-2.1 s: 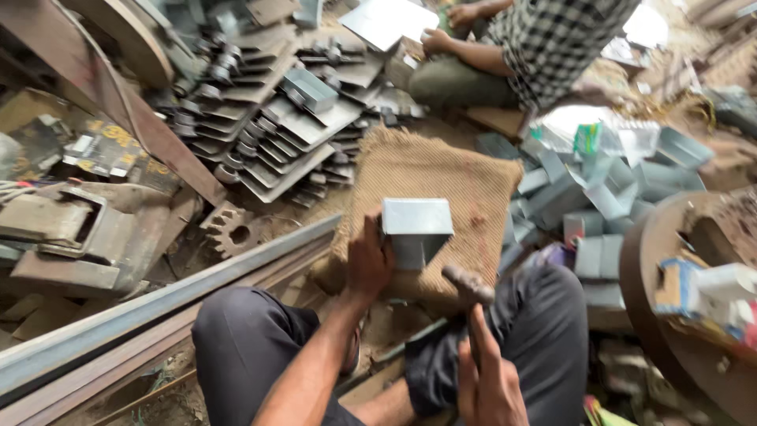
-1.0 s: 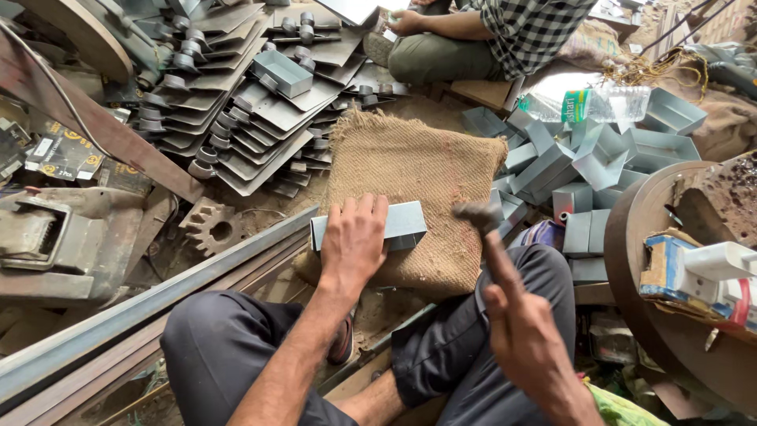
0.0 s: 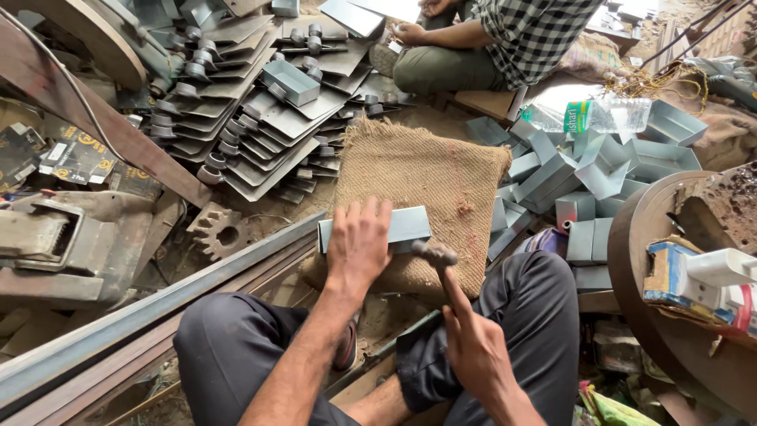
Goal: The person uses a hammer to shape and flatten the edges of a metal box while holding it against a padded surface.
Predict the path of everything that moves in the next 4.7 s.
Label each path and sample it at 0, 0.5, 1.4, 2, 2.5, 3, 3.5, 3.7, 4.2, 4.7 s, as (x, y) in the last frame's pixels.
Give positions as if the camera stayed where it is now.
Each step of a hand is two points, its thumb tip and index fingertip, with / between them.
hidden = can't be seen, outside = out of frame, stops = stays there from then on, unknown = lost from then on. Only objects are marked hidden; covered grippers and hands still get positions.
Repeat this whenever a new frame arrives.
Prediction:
rectangular sheet metal box: (376, 232) (376, 229) (389, 261) (365, 230) (370, 230) (397, 209) (386, 206) stops
ball-peen hammer: (448, 285) (547, 306) (487, 316) (527, 255) (482, 286) (496, 312) (473, 269) (438, 252) (490, 222) (510, 249)
left hand: (375, 228)/(379, 213) (374, 227)/(378, 210) (408, 291)/(390, 227) (390, 260)/(363, 197) (391, 258)/(366, 197) (422, 242)/(366, 180) (413, 243)/(347, 186) (413, 243)/(355, 187) (413, 240)/(350, 185) (412, 243)/(359, 191)
right hand: (446, 316)/(451, 268) (517, 324)/(556, 287) (484, 348)/(495, 304) (511, 282)/(536, 234) (477, 307)/(488, 263) (495, 343)/(505, 291) (459, 296)/(472, 241) (453, 296)/(442, 234) (492, 271)/(502, 212) (490, 291)/(521, 236)

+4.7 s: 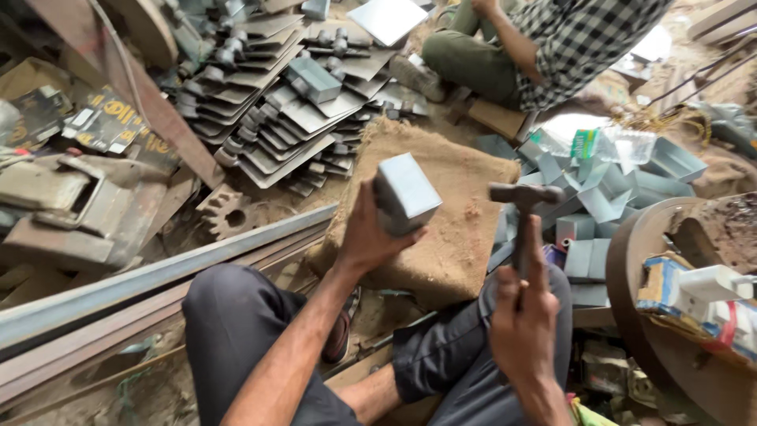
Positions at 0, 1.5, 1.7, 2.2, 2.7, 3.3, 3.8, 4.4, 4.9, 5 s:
rectangular sheet metal box: (406, 195) (417, 272) (419, 270) (417, 266) (398, 252) (392, 221) (376, 197) (376, 211) (402, 245) (403, 249)
ball-peen hammer: (523, 237) (455, 208) (446, 211) (459, 217) (471, 279) (468, 270) stops
left hand: (427, 231)/(381, 178) (423, 245)/(371, 257) (426, 247)/(369, 253) (421, 246)/(370, 248) (396, 219)/(401, 215) (390, 208)/(389, 194) (419, 223)/(348, 168) (388, 205)/(356, 182) (416, 242)/(381, 194) (414, 254)/(389, 200)
right hand: (500, 275)/(535, 225) (452, 254)/(444, 200) (465, 239)/(472, 183) (470, 251)/(461, 202) (473, 296)/(480, 262) (467, 290)/(476, 252) stops

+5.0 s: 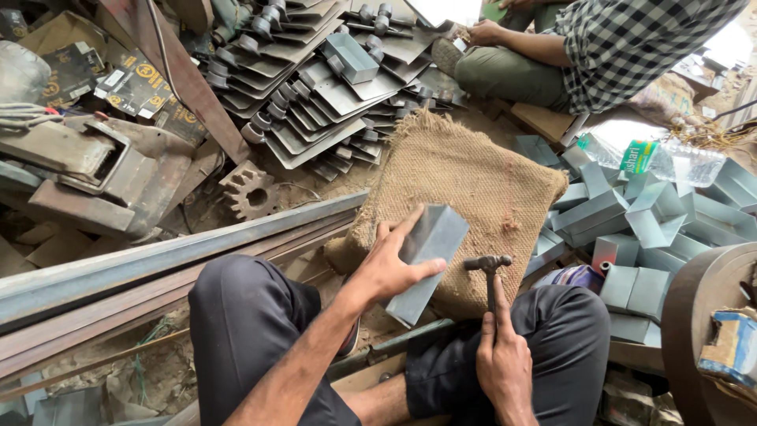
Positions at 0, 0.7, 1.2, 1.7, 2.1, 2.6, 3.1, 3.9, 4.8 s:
rectangular sheet metal box: (426, 263) (412, 235) (412, 233) (413, 233) (408, 234) (403, 237) (419, 225) (416, 216) (425, 211)
ball-peen hammer: (491, 293) (522, 274) (508, 252) (525, 252) (500, 228) (525, 310) (507, 308) (536, 315) (530, 315)
left hand: (439, 270)/(416, 206) (410, 228)/(419, 209) (415, 243)/(419, 210) (422, 250)/(416, 209) (430, 252)/(412, 212) (424, 227)/(395, 203) (443, 208)/(394, 185) (436, 221)/(381, 177) (447, 258)/(376, 181)
right hand: (488, 316)/(502, 278) (511, 295)/(535, 252) (497, 290)/(513, 237) (510, 283)/(533, 236) (494, 262)/(509, 215) (512, 332)/(534, 293) (505, 330)/(524, 289) (524, 336)/(550, 300) (520, 336)/(544, 301)

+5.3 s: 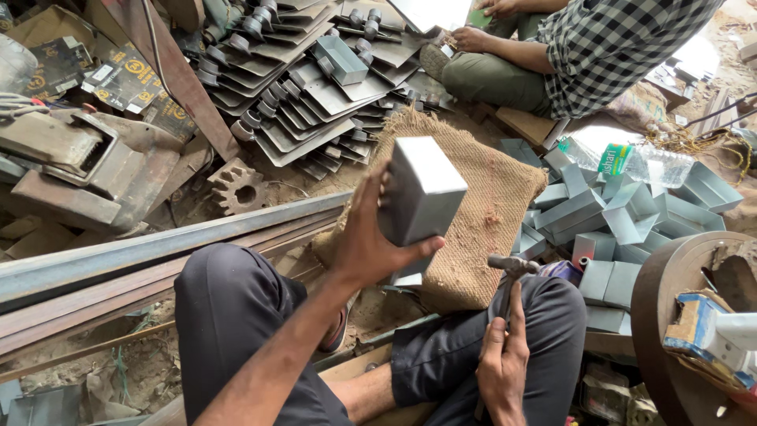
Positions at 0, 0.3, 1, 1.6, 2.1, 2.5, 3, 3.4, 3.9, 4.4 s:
rectangular sheet metal box: (420, 195) (407, 267) (400, 270) (398, 272) (402, 270) (403, 270) (405, 269) (406, 267) stops
ball-peen hammer: (504, 299) (497, 289) (475, 258) (517, 265) (514, 257) (483, 259) (480, 243) (471, 233) (484, 242) (562, 279)
left hand: (436, 248)/(384, 173) (424, 250)/(417, 238) (415, 260)/(399, 254) (415, 260)/(398, 256) (417, 257)/(402, 253) stops
right hand: (498, 322)/(518, 288) (490, 310)/(508, 274) (477, 301)/(485, 245) (508, 309)/(532, 255) (503, 298)/(524, 246) (480, 296)/(489, 241) (475, 282)/(486, 221) (465, 266)/(475, 212) (479, 281)/(490, 224) (534, 317)/(576, 273)

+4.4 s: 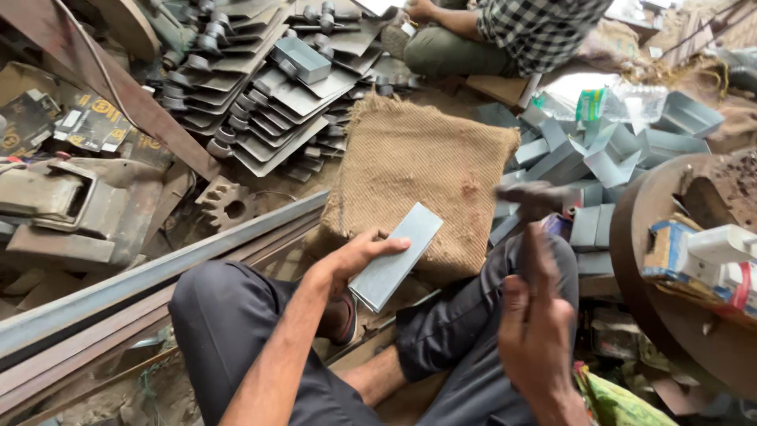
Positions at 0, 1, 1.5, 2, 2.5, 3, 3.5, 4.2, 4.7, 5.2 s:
rectangular sheet metal box: (395, 257) (400, 230) (407, 200) (409, 228) (372, 205) (370, 207) (366, 209) (385, 204) stops
ball-peen hammer: (531, 243) (498, 278) (490, 270) (482, 267) (478, 265) (457, 221) (451, 265) (453, 272) stops
left hand: (399, 246)/(390, 245) (401, 253)/(388, 193) (420, 246)/(385, 166) (419, 237)/(390, 189) (395, 235)/(372, 166) (390, 238)/(374, 168) (394, 236)/(365, 164) (412, 221)/(353, 171) (414, 230)/(347, 177) (412, 227)/(345, 178)
right hand: (513, 284)/(542, 234) (491, 299)/(514, 263) (481, 289)/(501, 253) (477, 289)/(493, 254) (471, 286)/(485, 245) (450, 248)/(464, 203) (444, 287)/(456, 246) (439, 294)/(456, 250) (433, 300)/(454, 250) (434, 304)/(454, 252)

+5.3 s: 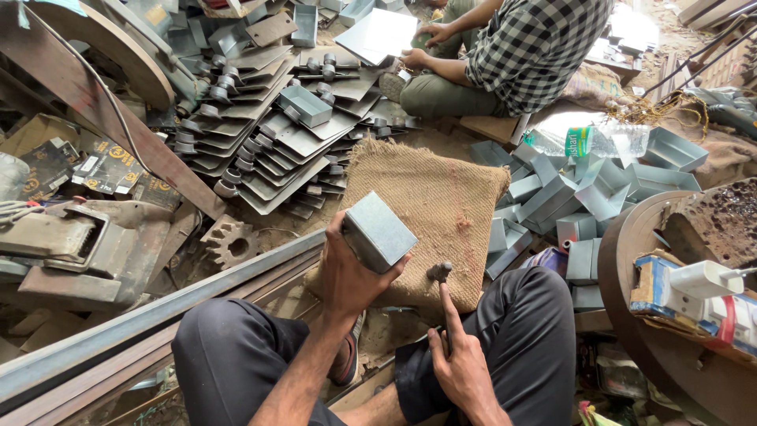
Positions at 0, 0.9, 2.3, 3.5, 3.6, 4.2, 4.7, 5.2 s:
rectangular sheet metal box: (376, 233) (375, 235) (376, 234) (369, 234) (367, 235) (367, 234) (375, 242) (395, 331)
ball-peen hammer: (446, 303) (447, 303) (447, 303) (457, 273) (401, 271) (498, 220) (511, 251) (464, 258)
left hand: (407, 260)/(343, 212) (407, 258)/(342, 213) (408, 259)/(344, 215) (401, 263)/(340, 214) (398, 262)/(340, 215) (400, 262)/(338, 214) (406, 273)/(343, 218) (391, 298)/(372, 304)
right hand: (431, 333)/(450, 282) (431, 335)/(449, 280) (431, 334)/(449, 279) (453, 315)/(452, 252) (426, 307)/(417, 244) (483, 267)/(498, 209) (515, 296)/(530, 233) (471, 306)/(467, 243)

